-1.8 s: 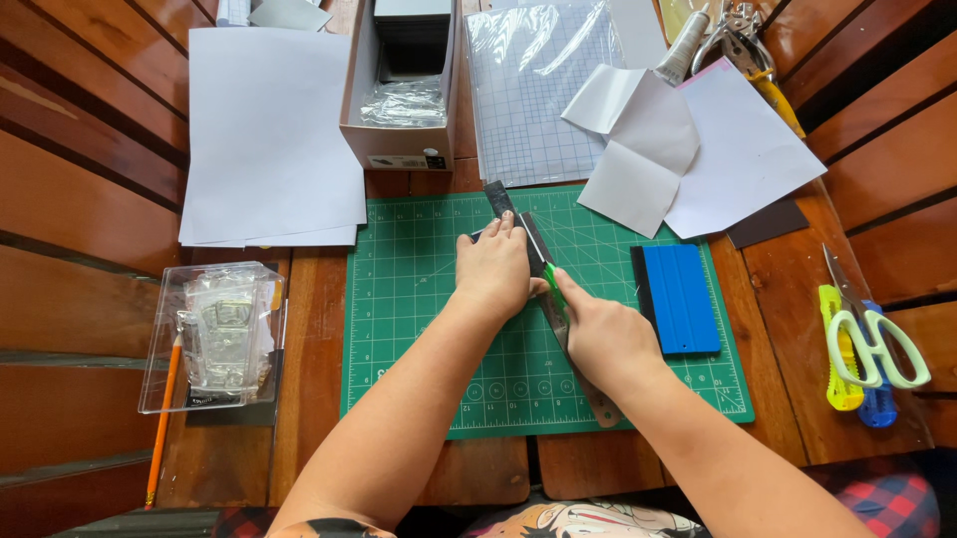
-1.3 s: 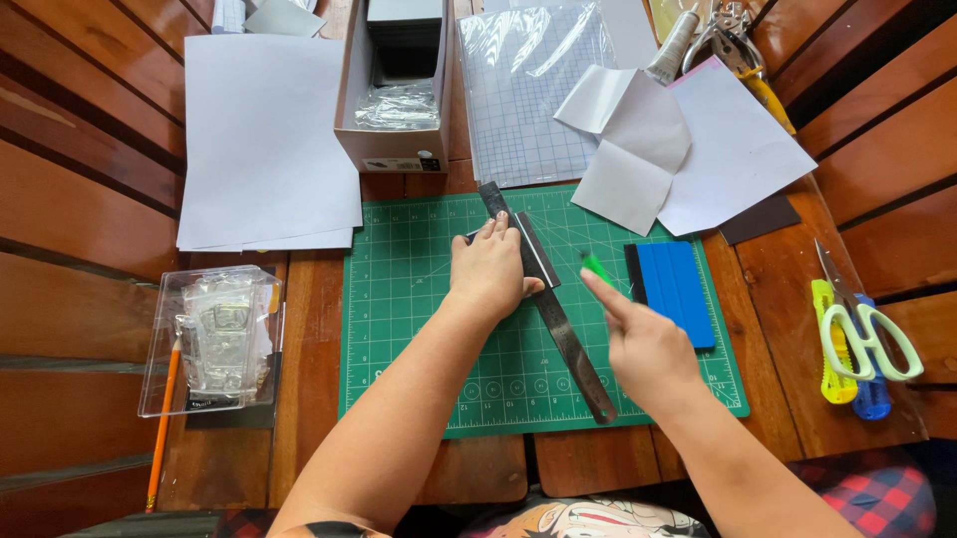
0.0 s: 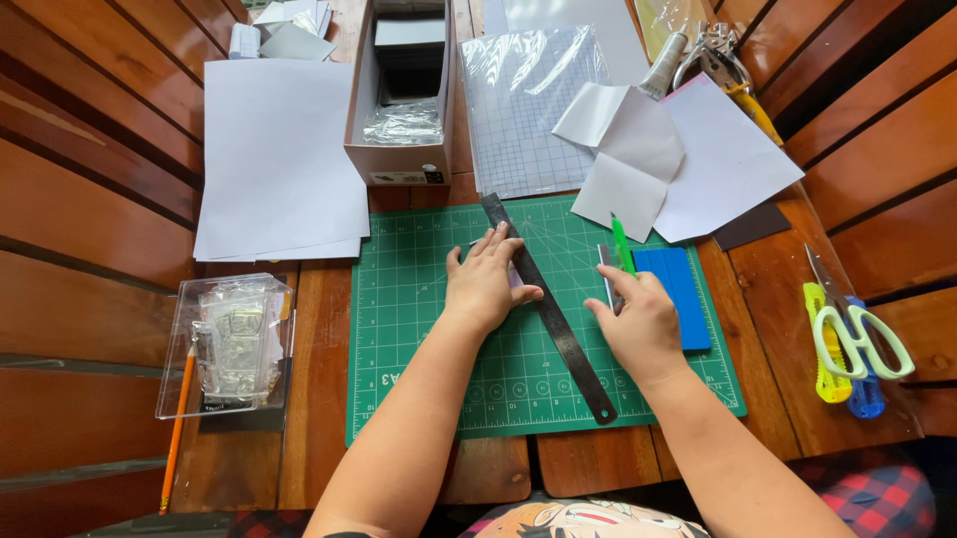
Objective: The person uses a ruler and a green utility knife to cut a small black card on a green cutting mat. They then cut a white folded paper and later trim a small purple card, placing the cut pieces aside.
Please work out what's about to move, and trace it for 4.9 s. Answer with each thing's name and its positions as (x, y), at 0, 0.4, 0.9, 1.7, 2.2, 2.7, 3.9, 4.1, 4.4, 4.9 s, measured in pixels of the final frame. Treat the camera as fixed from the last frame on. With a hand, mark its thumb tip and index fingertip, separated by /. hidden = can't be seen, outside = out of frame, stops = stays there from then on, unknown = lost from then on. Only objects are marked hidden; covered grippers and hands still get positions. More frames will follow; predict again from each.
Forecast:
dark metal ruler: (547, 308) (548, 308) (547, 308) (547, 309) (545, 309) (545, 305) (571, 279) (571, 280) (561, 300) (551, 308)
green utility knife: (622, 248) (629, 250) (618, 249) (662, 150) (652, 147) (580, 299) (607, 295) (605, 297) (592, 305) (586, 329)
narrow black strip: (609, 276) (612, 274) (597, 279) (634, 189) stops
left hand: (539, 294)/(520, 245) (541, 294)/(520, 245) (541, 294)/(520, 244) (541, 293)/(519, 244) (539, 293)/(518, 245) (539, 292)/(517, 242) (528, 290)/(548, 274) (525, 290)/(520, 257) (531, 276)/(522, 255) (527, 274)/(523, 247)
right hand: (596, 305)/(602, 270) (616, 303)/(613, 272) (613, 301)/(601, 274) (639, 198)/(639, 180) (637, 175)/(632, 162) (563, 360)/(585, 321) (583, 326)/(591, 312) (585, 326)/(592, 310) (577, 333)/(580, 316) (577, 376)/(586, 329)

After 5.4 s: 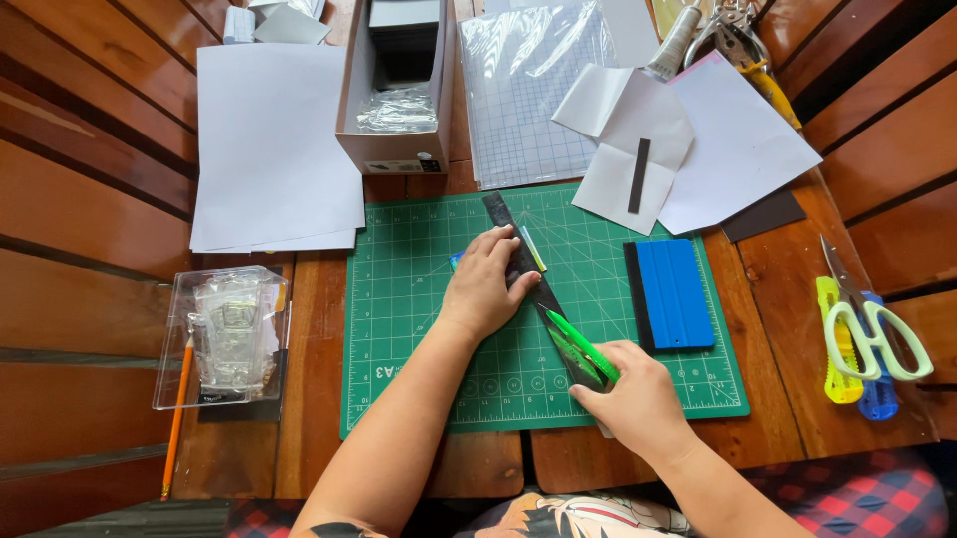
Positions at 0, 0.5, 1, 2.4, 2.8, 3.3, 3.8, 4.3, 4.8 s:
green utility knife: (582, 345) (575, 351) (578, 351) (575, 352) (575, 351) (610, 297) (544, 245) (535, 249) (532, 249)
right hand: (573, 388)/(587, 354) (571, 384)/(584, 346) (572, 383)/(584, 345) (571, 383)/(582, 343) (571, 383)/(583, 343) (611, 317)/(599, 296) (556, 269)/(544, 229) (550, 271)/(538, 233) (547, 271)/(534, 235)

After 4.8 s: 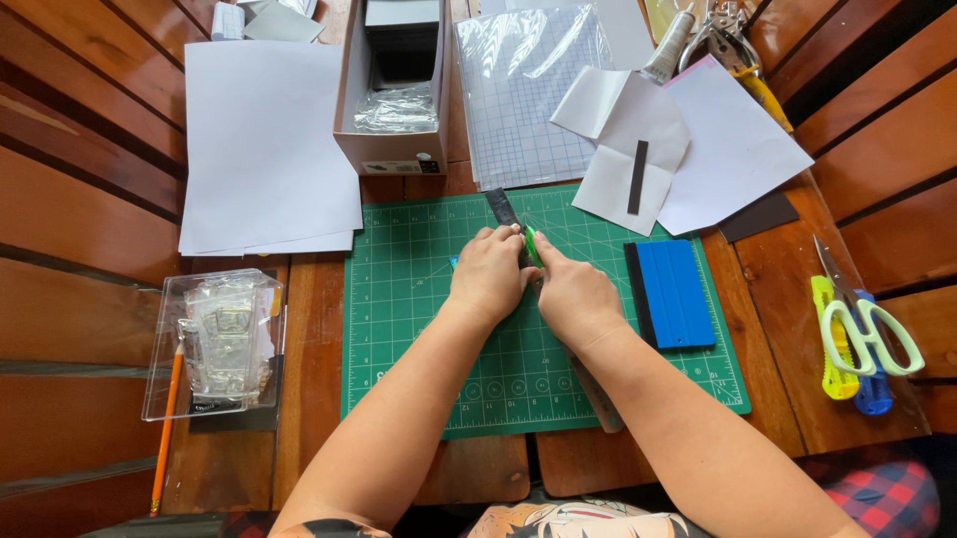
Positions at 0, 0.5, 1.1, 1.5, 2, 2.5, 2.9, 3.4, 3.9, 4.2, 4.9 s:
green utility knife: (534, 251) (544, 269) (558, 293) (564, 299) (539, 246) (534, 250) (534, 254) (552, 285) (567, 300) (551, 250) (532, 248)
right hand: (549, 273)/(536, 237) (562, 292)/(544, 254) (577, 320)/(560, 280) (583, 324)/(564, 283) (555, 271)/(542, 234) (550, 272)/(536, 236) (548, 274)/(535, 242) (572, 308)/(554, 271) (584, 323)/(568, 283) (567, 278)/(553, 241) (544, 264)/(533, 233)

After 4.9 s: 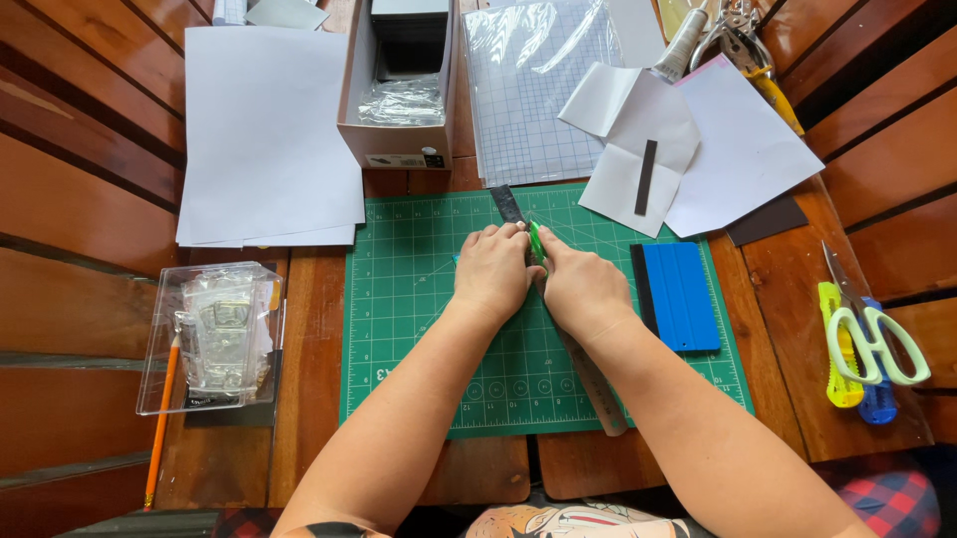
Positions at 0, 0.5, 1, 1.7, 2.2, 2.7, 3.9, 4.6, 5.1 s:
green utility knife: (538, 247) (544, 259) (558, 288) (676, 298) (740, 302) (759, 304) (772, 307) stops
thin white card sliver: hidden hidden hidden (540, 251) (540, 251) (540, 251) (564, 238) (622, 191) (660, 160)
right hand: (550, 263)/(539, 231) (560, 280)/(547, 246) (575, 312)/(560, 272) (675, 305)/(663, 273) (750, 274)/(720, 315) (766, 277)/(745, 317) (568, 253)/(564, 237) (645, 197)/(641, 184) (661, 180)/(658, 172)

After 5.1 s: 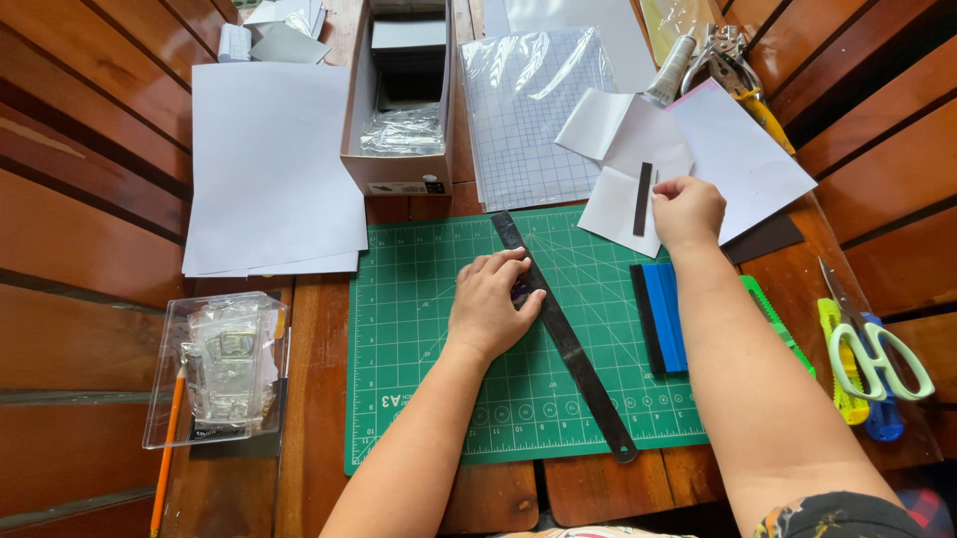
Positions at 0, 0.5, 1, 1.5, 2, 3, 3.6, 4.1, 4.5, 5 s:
dark metal ruler: (561, 333) (562, 334) (563, 334) (563, 334) (621, 296) stops
small colorful picture card: hidden hidden hidden hidden (516, 289) (525, 298) (520, 305) (512, 310) (519, 318) (510, 317)
blue squeegee with black edge: (665, 318) (665, 318) (665, 318) (665, 318) (675, 316) (634, 315) (555, 335) (548, 317) (587, 246) (574, 351)
left hand: (541, 298)/(529, 266) (540, 297)/(529, 266) (540, 296)/(528, 264) (540, 296)/(530, 265) (552, 307)/(538, 269) (539, 309)/(538, 291) (489, 289)/(498, 283) (484, 288)/(492, 277) (513, 307)/(510, 284) (483, 315)/(496, 314)
right hand: (658, 201)/(655, 193) (642, 197)/(649, 188) (660, 191)/(661, 178) (656, 199)/(655, 191) (644, 340)/(682, 288) (621, 305)/(630, 300) (563, 331)/(527, 322) (555, 310)/(524, 303) (586, 259)/(564, 230) (606, 350)/(551, 330)

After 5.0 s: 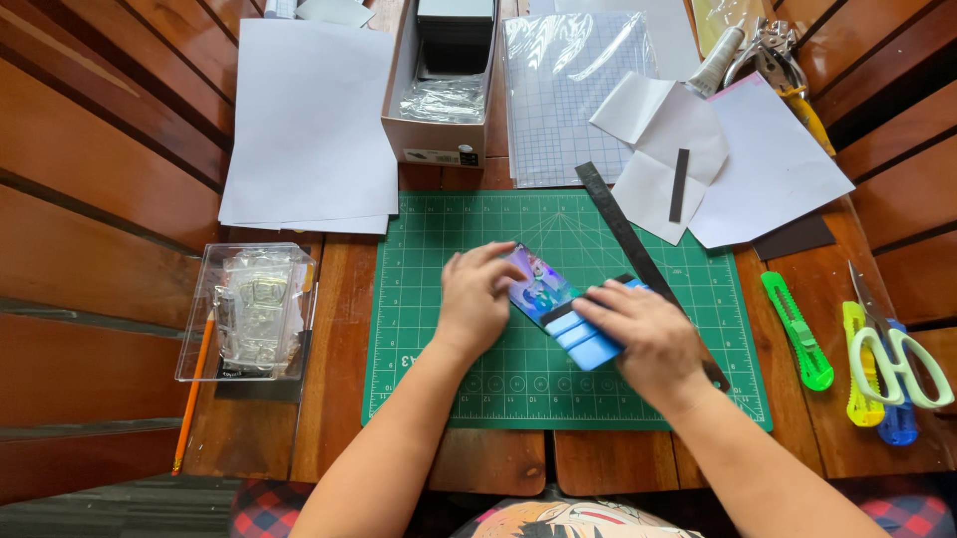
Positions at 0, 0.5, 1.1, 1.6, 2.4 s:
blue squeegee with black edge: (598, 323) (545, 298) (541, 271) (538, 285) (674, 318)
left hand: (508, 284)/(521, 284) (478, 255)/(488, 236) (436, 245)/(425, 225) (445, 248)/(432, 229) (566, 337)/(533, 268)
right hand: (628, 327)/(576, 302) (563, 296)/(520, 292) (564, 270)/(522, 258) (552, 287)/(520, 280) (650, 324)/(659, 326)

